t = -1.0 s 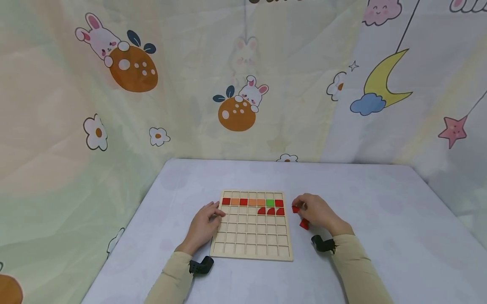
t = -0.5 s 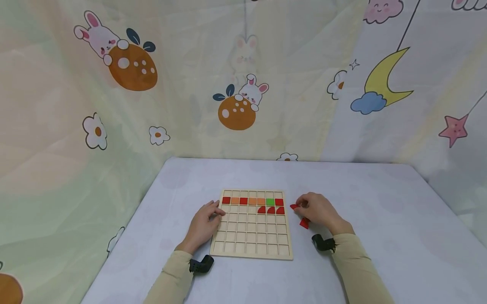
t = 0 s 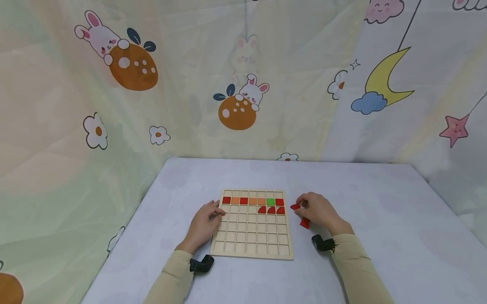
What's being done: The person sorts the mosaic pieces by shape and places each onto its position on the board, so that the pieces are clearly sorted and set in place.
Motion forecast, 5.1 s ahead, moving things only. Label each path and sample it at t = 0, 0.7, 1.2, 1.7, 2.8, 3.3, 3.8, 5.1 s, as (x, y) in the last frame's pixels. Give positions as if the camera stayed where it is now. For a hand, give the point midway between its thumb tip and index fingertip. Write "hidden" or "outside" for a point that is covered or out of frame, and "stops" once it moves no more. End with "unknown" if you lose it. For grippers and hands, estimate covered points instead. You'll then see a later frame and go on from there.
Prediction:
red quarter-circle mosaic piece: (294, 207) (291, 203) (281, 203) (271, 205) (255, 208) stops
right hand: (299, 210) (296, 204) (285, 204) (273, 207) (256, 210) (254, 211) (254, 210) (287, 209)

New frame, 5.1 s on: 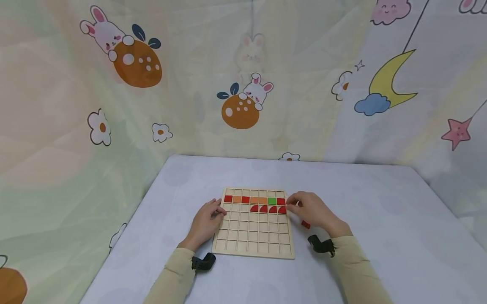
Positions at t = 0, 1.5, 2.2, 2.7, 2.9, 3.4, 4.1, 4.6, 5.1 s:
red quarter-circle mosaic piece: hidden (308, 212) (308, 211) (307, 211) (306, 210) (301, 206) (291, 204) (278, 202) (264, 202)
right hand: (289, 208) (311, 215) (312, 215) (311, 214) (310, 212) (305, 208) (294, 205) (278, 204) (266, 205)

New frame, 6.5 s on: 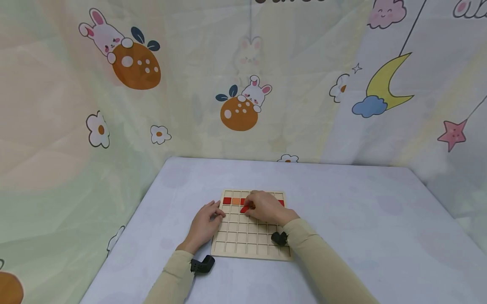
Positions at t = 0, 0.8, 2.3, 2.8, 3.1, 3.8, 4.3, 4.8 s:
red quarter-circle mosaic piece: (303, 224) (303, 224) (303, 224) (303, 224) (303, 222) (299, 219) (299, 216) (297, 213)
right hand: (245, 212) (254, 206) (299, 210) (307, 224) (308, 226) (303, 222) (300, 220) (301, 216)

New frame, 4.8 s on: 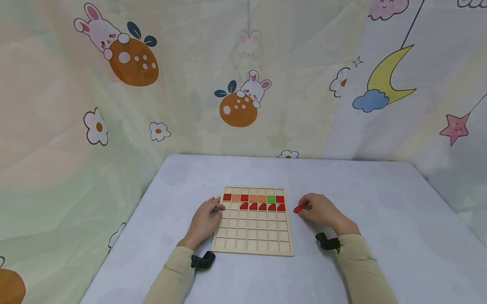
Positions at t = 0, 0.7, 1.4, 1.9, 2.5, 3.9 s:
red quarter-circle mosaic piece: (298, 209) (281, 200) (263, 200) (253, 200) (240, 204) (235, 206)
right hand: (301, 212) (286, 203) (264, 202) (253, 203) (240, 206) (237, 206)

